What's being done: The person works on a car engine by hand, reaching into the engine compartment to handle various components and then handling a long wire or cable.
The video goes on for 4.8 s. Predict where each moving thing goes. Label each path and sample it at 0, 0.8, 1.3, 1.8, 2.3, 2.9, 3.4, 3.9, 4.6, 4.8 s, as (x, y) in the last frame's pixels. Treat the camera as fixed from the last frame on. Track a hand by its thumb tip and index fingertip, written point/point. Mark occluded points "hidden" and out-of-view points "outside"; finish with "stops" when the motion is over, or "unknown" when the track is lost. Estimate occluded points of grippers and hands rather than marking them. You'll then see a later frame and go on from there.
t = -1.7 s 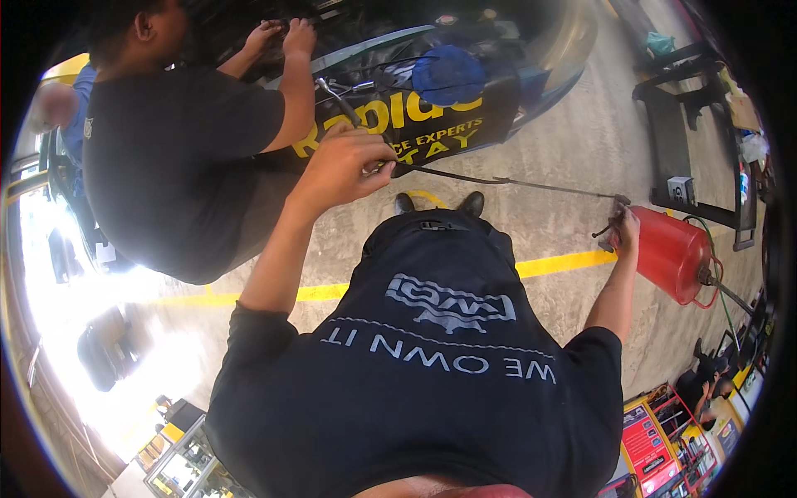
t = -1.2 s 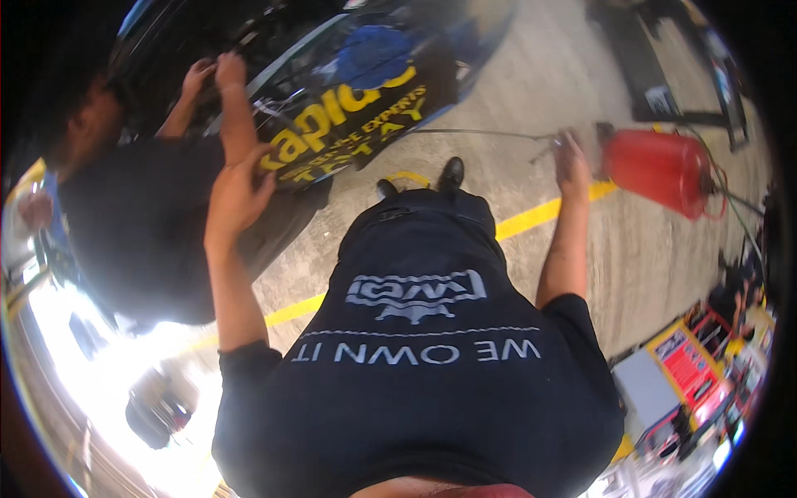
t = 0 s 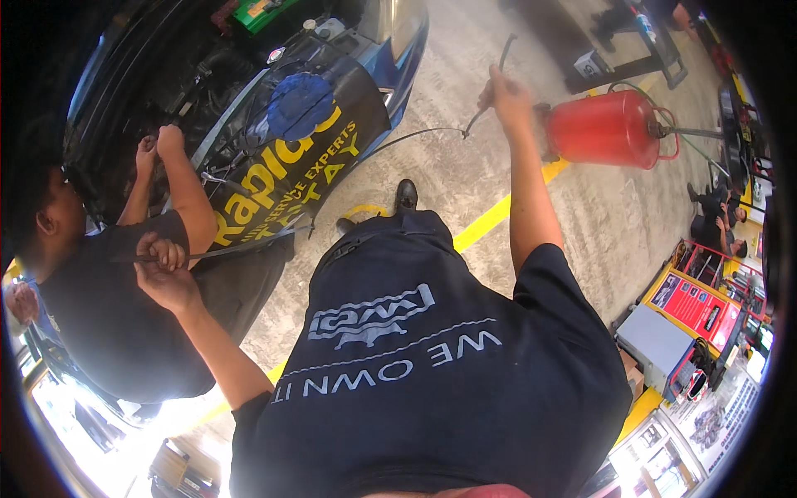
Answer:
long black cable: (361, 162) (356, 176) (357, 166) (354, 171) (350, 176) (350, 183) (370, 176) (422, 114) (261, 63) (247, 78)
left hand: (137, 253)/(155, 235) (128, 239)/(140, 225) (115, 234)/(127, 212) (116, 238)/(129, 218) (120, 242)/(133, 220) (127, 247)/(138, 223) (199, 232)/(216, 222) (264, 198)/(188, 138) (74, 181)/(95, 147) (67, 194)/(89, 163)
right hand: (493, 66)/(487, 90) (485, 58)/(470, 74) stops

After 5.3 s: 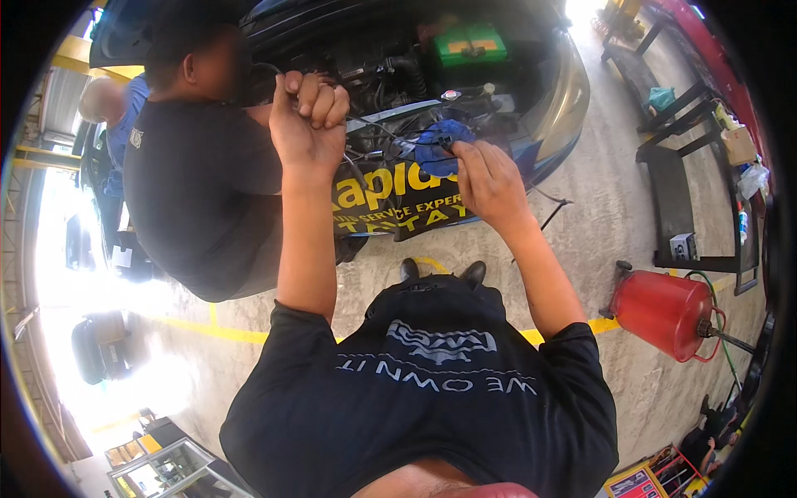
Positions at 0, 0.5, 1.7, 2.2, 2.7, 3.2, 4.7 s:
long black cable: (451, 147) (448, 188) (476, 116) (540, 188) (507, 191) (502, 158) (472, 175)
left hand: (278, 75)/(293, 89) (333, 98)/(347, 116) (428, 115)/(437, 107) (492, 174)/(498, 167) (492, 170)/(495, 153) (495, 164)/(495, 161) (458, 169)/(452, 172)
right hand: (463, 164)/(458, 143) (451, 194)/(454, 180) (484, 134)/(476, 144) (704, 180)/(702, 195) (661, 254)/(655, 251) (555, 264)/(535, 265) (483, 184)/(484, 206)

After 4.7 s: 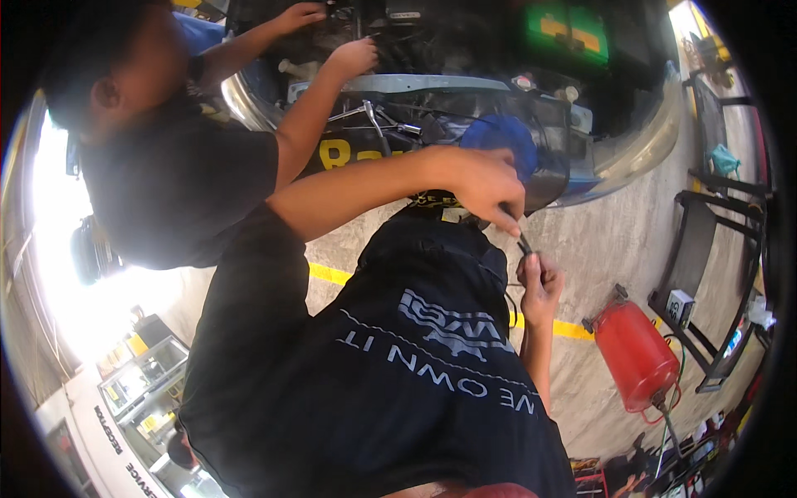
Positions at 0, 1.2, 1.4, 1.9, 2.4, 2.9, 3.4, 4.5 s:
long black cable: (521, 239) (523, 224) (524, 221) (517, 225) (515, 222) (523, 231) (530, 226) (526, 215)
left hand: (509, 236)/(500, 226) (513, 232)/(512, 212) (515, 228)/(515, 210) (504, 234)/(510, 221) (509, 233)/(514, 215) (511, 237)/(510, 224) (523, 231)/(518, 221) (525, 222)/(541, 207)
right hand: (529, 254)/(519, 273) (522, 239)/(529, 231) (522, 236)/(528, 226) (517, 231)/(507, 227) (518, 231)/(507, 243) (517, 241)/(513, 235) (528, 235)/(521, 244) (527, 231)/(523, 244)

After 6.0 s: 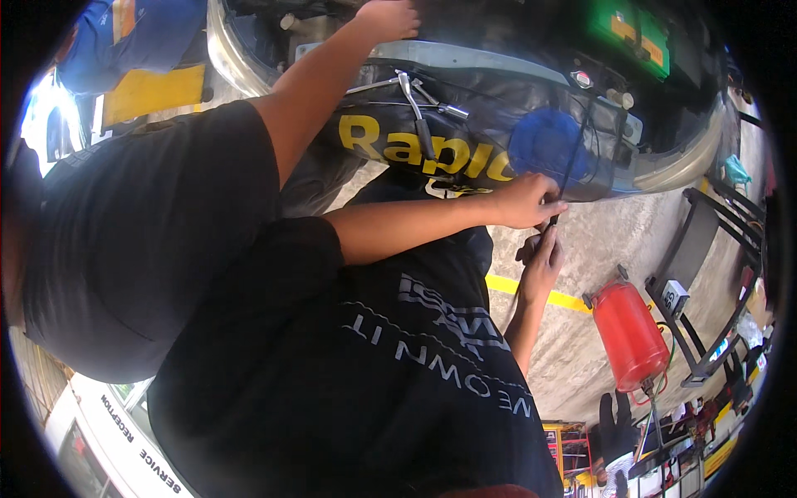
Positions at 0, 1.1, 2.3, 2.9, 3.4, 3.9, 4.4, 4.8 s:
long black cable: (554, 217) (571, 232) (537, 215) (535, 202) (446, 153) (290, 143) (275, 122) (301, 129)
left hand: (565, 210)/(551, 206) (580, 205)/(576, 218) (552, 178)/(547, 199) (540, 172)/(532, 186) (440, 151)/(439, 132) (280, 129)/(278, 149) (266, 99)/(258, 129) (271, 109)/(274, 128)
right hand: (554, 227)/(534, 231) (566, 242)/(554, 243) (539, 236)/(545, 227) (534, 220)/(535, 214) (443, 169)/(446, 170) (288, 151)/(287, 161) (273, 125)/(282, 149) (311, 139)/(330, 161)

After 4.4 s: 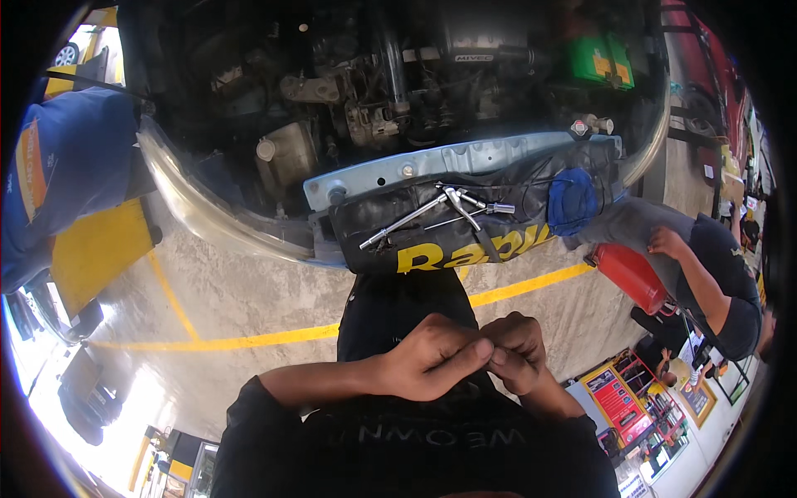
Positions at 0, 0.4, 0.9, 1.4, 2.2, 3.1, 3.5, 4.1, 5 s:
long black cable: (488, 355) (511, 348) (499, 321) (529, 209) (531, 168) (508, 159) (542, 126) (497, 143) (457, 156)
left hand: (489, 349)/(464, 366) (498, 354)/(488, 360) (481, 328)/(470, 323) (459, 138)/(431, 118) (484, 95)/(495, 106) (469, 77)/(464, 67) (493, 104)/(466, 89) (426, 43)/(442, 51) (427, 31)/(446, 32)
right hand: (488, 359)/(493, 368) (527, 353)/(527, 352) (498, 336)/(501, 329) (543, 225)/(533, 232) (542, 183)/(540, 197) (503, 157)/(499, 167) (570, 159)/(563, 164) (485, 107)/(479, 115) (448, 76)/(445, 70)

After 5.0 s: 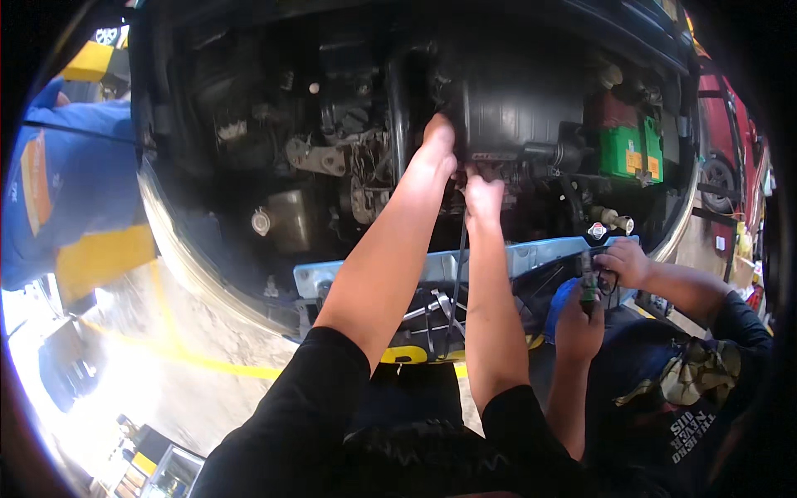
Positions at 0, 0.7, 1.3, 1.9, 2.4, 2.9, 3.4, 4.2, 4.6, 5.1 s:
long black cable: (461, 255) (442, 226) (432, 235) (421, 251) (421, 243) (404, 251) (411, 238) (438, 229) (430, 224) (432, 221)
left hand: (450, 108)/(471, 110) (421, 97)/(428, 103) (435, 162)/(434, 156) (436, 150)/(428, 152) (447, 162)/(439, 153) (436, 166)/(437, 152) (437, 157)/(431, 143) (434, 61)/(436, 57) (464, 24)/(449, 15) (455, 2)/outside
right hand: (465, 163)/(464, 155) (506, 173)/(496, 149) (506, 178)/(505, 154) (502, 153)/(483, 126) (505, 139)/(483, 112) (496, 145)/(480, 122) (488, 135)/(477, 117) (500, 143)/(484, 120) (494, 150)/(473, 125) (496, 145)/(475, 118)

